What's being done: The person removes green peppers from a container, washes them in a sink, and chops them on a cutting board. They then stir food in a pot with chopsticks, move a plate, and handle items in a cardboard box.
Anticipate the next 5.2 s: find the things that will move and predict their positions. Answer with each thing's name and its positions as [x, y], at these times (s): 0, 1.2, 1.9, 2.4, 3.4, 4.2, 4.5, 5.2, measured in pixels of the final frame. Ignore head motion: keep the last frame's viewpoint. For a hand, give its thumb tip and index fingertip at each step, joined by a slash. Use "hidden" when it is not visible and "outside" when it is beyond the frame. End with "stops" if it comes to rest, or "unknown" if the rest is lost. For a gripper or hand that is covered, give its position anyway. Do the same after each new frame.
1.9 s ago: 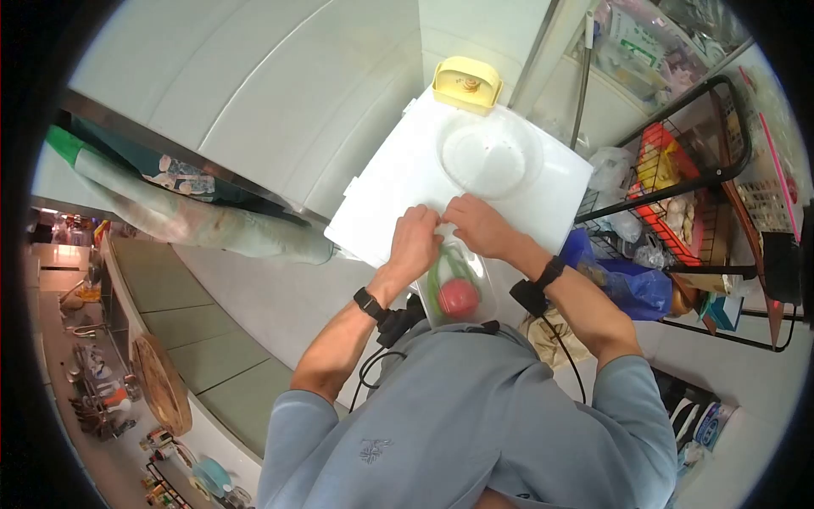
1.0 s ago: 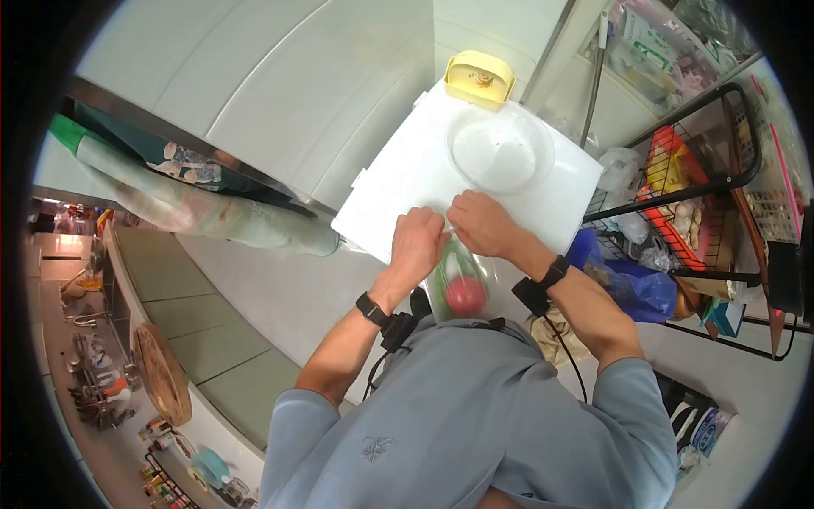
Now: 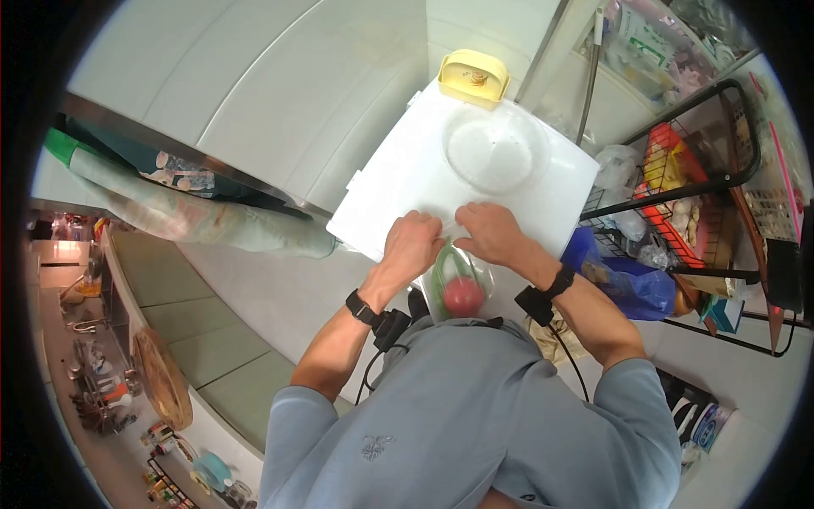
clear plastic food container: [458, 279] [452, 272] [458, 274] [463, 279] [473, 287] stops
clear plastic lid: [458, 276] [455, 281] [466, 284] [470, 269] [477, 291] [472, 278] [474, 272] [453, 255]
long green pepper: [438, 275] [438, 275] [438, 275] [438, 275] [461, 309] [457, 303] [449, 299] [407, 270]
curved green pepper: hidden hidden hidden hidden hidden hidden [433, 233] [379, 206]
left hand: [441, 242]/[434, 236] [428, 230]/[438, 223] [436, 228]/[435, 227] [437, 225]/[442, 216] [457, 267]/[466, 263] [440, 267]/[450, 266] [427, 239]/[435, 234] [378, 214]/[377, 214]
right hand: [459, 241]/[466, 224] [486, 276]/[486, 262] [489, 281]/[482, 273] [503, 241]/[496, 241] [523, 276]/[512, 277] [511, 260]/[503, 264] [513, 254]/[504, 256] [495, 238]/[492, 243]

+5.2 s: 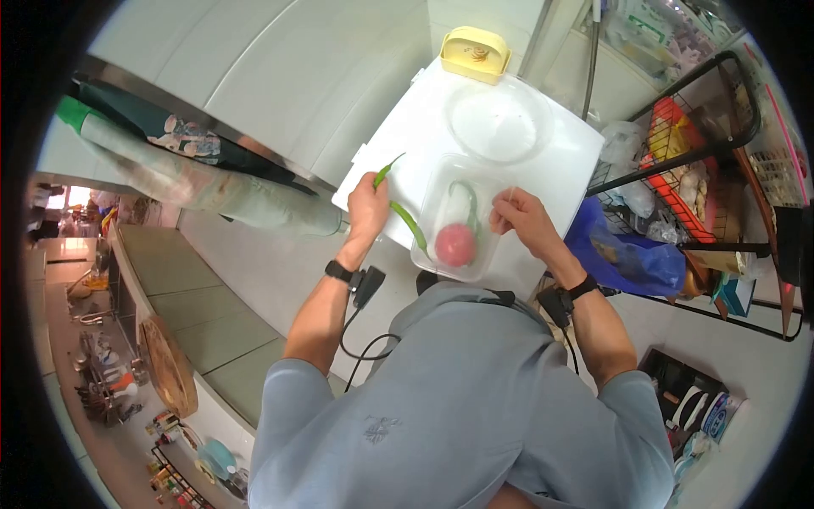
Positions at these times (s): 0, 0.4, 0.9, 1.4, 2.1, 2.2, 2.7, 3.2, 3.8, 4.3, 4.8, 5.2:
clear plastic food container: [458, 220] [458, 220] [458, 220] [441, 237] [406, 162] [425, 143] [484, 122] [484, 122] [484, 122] hidden hidden hidden
clear plastic lid: [458, 220] [442, 239] [449, 235] [444, 235] [410, 158] [429, 139] [484, 119] [484, 119] [484, 119] hidden hidden hidden
long green pepper: [408, 221] [425, 221] [341, 152] [397, 192] [333, 199] [331, 202] [328, 235] [293, 343] [193, 379] [132, 311] [112, 300] [100, 289]
curved green pepper: [383, 173] [428, 160] hidden hidden hidden hidden [330, 246] [302, 339] [201, 364] [138, 304] [119, 297] [117, 302]
left hand: [381, 181]/[380, 182] [427, 164]/[427, 165] [332, 142]/[351, 152] [399, 212]/[400, 212] [346, 223]/[343, 228] [345, 226]/[342, 228] [332, 260]/[341, 253] [299, 344]/[312, 328] [206, 367]/[213, 361] [170, 342]/[172, 340] [124, 299]/[120, 299] [110, 288]/[111, 286]
right hand: [499, 200]/[496, 206] [482, 226]/[480, 231] [480, 217]/[495, 212] [462, 236]/[464, 235] [432, 149]/[445, 137] [454, 132]/[467, 122] [530, 118]/[538, 114] [299, 286]/[299, 291] [189, 353]/[194, 354] [132, 293]/[136, 295] [116, 292]/[119, 293] [104, 284]/[103, 285]

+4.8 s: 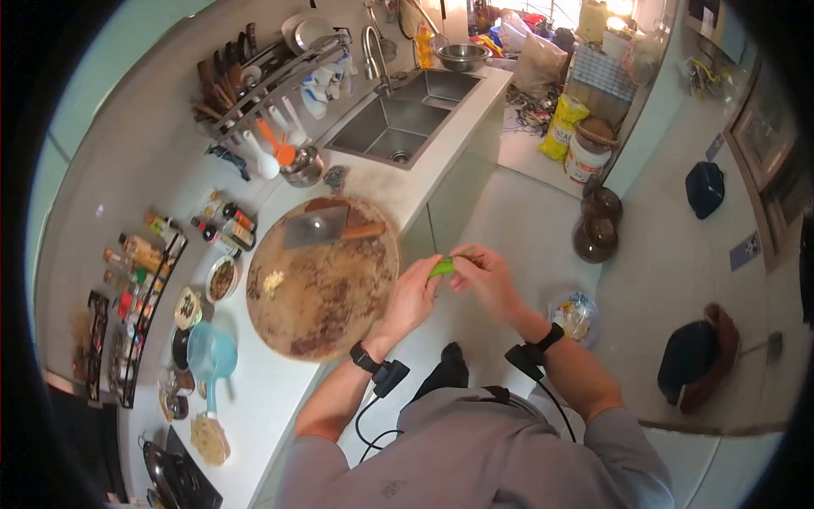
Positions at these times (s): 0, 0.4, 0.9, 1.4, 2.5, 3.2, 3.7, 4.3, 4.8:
long green pepper: [443, 267] [445, 158] [400, 126] [400, 116] [396, 106] [391, 104] [382, 101] stops
curved green pepper: [444, 261] [418, 187] [400, 135] [389, 106] [382, 104] [385, 102] [379, 99] stops
left hand: [441, 282]/[438, 257] [445, 167]/[449, 165] [408, 120]/[403, 127] [392, 103]/[395, 104] [383, 102]/[381, 101] stops
right hand: [458, 259]/[452, 256] [456, 154]/[453, 148] [466, 120]/[463, 121] [426, 91]/[427, 95] [384, 90]/[389, 94] [372, 97]/[372, 101] [374, 94]/[377, 96] stops

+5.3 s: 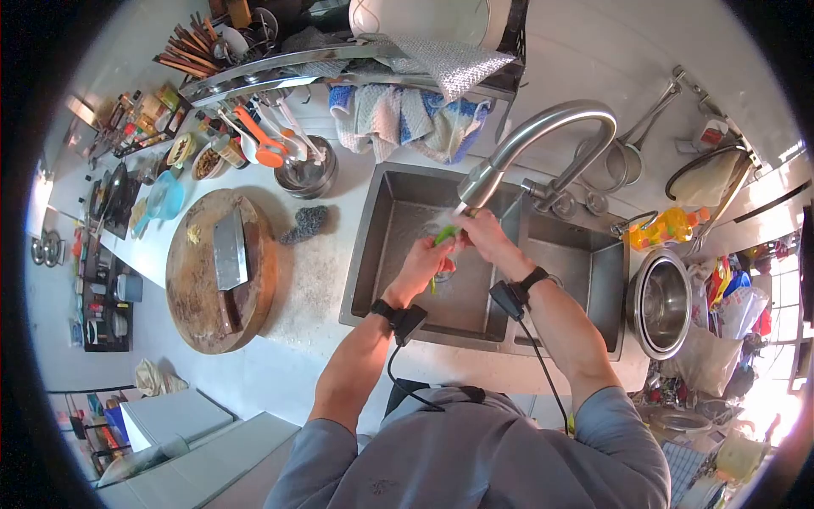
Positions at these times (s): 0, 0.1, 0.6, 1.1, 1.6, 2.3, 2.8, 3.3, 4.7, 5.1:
long green pepper: [443, 238] [446, 232] [440, 231] [448, 252] [443, 244] [434, 243] [444, 234] [439, 253] [292, 331] [188, 325]
curved green pepper: [448, 233] [453, 227] [438, 229] [438, 250] [449, 244] [440, 240] [448, 232] [446, 232] [302, 328] [192, 324]
left hand: [449, 241]/[452, 248] [444, 238]/[448, 250] [443, 233]/[447, 235] [443, 258]/[446, 272] [450, 254]/[453, 260] [431, 244]/[436, 247] [439, 233]/[443, 237] [449, 231]/[455, 230] [286, 330]/[284, 320] [185, 333]/[182, 323]
right hand: [450, 224]/[453, 225] [454, 216]/[456, 219] [445, 218]/[443, 214] [446, 210]/[442, 214] [438, 222]/[434, 231] [444, 225]/[446, 229] [450, 220]/[451, 219] [510, 202]/[509, 201] [393, 312]/[389, 302] [247, 321]/[242, 310]

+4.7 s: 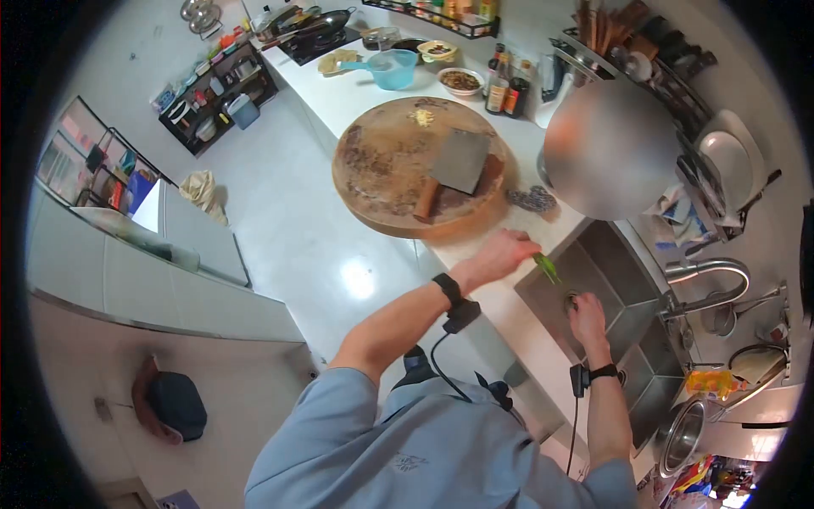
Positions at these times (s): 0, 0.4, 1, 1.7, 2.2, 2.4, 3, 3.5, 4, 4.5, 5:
long green pepper: [544, 265] [405, 178] [398, 147] [401, 151] [393, 165] [390, 164] [383, 161] stops
curved green pepper: [549, 268] [404, 177] [399, 139] [372, 130] [372, 130] [372, 130] [372, 130] [380, 109] [397, 161] [395, 164] [393, 166]
cleaver with wooden handle: [458, 164] [458, 164] [462, 163] [470, 156] [415, 168] [409, 171] [430, 162] [440, 167] [413, 174] [414, 179] [469, 168]
left hand: [529, 260]/[537, 251] [388, 176]/[393, 167] [390, 138]/[394, 135] [392, 147]/[398, 141] [389, 160]/[393, 155] [389, 160]/[394, 156] [391, 145]/[397, 140] [382, 115]/[387, 109] [397, 169]/[402, 165] [395, 169]/[401, 165] [432, 155]/[432, 147]
right hand: [574, 310]/[576, 301] [468, 224]/[469, 212] [421, 179]/[438, 159] [432, 172]/[454, 156] [401, 192]/[415, 171] [397, 195]/[412, 176] [409, 184]/[425, 167] [415, 192]/[433, 176] [403, 204]/[418, 187] [403, 202]/[417, 185] [444, 194]/[456, 177]

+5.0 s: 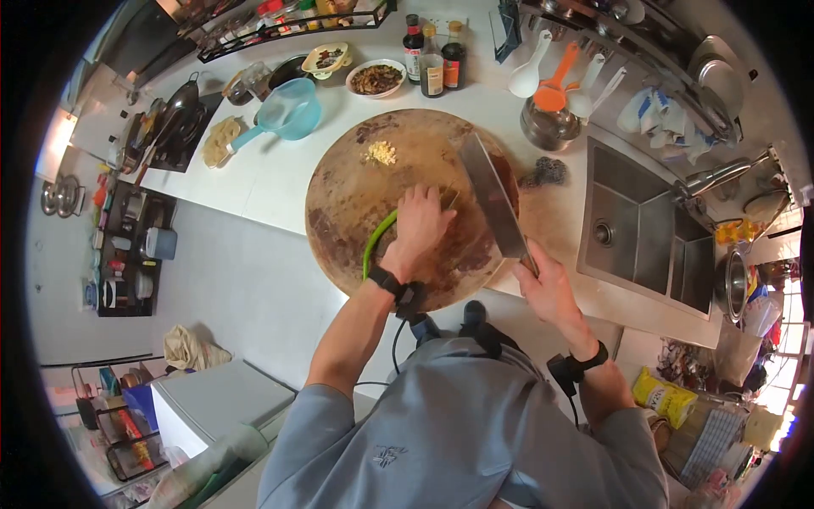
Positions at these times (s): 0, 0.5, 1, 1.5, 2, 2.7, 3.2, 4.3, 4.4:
long green pepper: [375, 237] [375, 237] [375, 237] [375, 237] [375, 237] [375, 237] [390, 224] [388, 245] [389, 245]
curved green pepper: [401, 242] [399, 245] [399, 245] [399, 245] [399, 245] [399, 245] [400, 224] [345, 204] [345, 204]
cleaver with wooden handle: [493, 199] [494, 193] [476, 205] [477, 248] [476, 258] [490, 220] [484, 214] [445, 229] [445, 227]
green pepper stems: [450, 201] [448, 207] [435, 330] hidden hidden hidden hidden hidden hidden
left hand: [444, 207]/[436, 197] [446, 217]/[443, 218] [438, 350]/[432, 340] [465, 472]/[463, 468] [458, 481]/[458, 480] [382, 342]/[376, 334] [384, 237]/[383, 235] [389, 252]/[395, 237] [390, 252]/[397, 236]
right hand: [518, 266]/[516, 238] [524, 244]/[518, 216] [523, 247]/[508, 225] [504, 276]/[497, 258] [499, 282]/[499, 269] [535, 255]/[521, 240] [535, 261]/[524, 236] [483, 279]/[481, 257] [486, 276]/[486, 255]

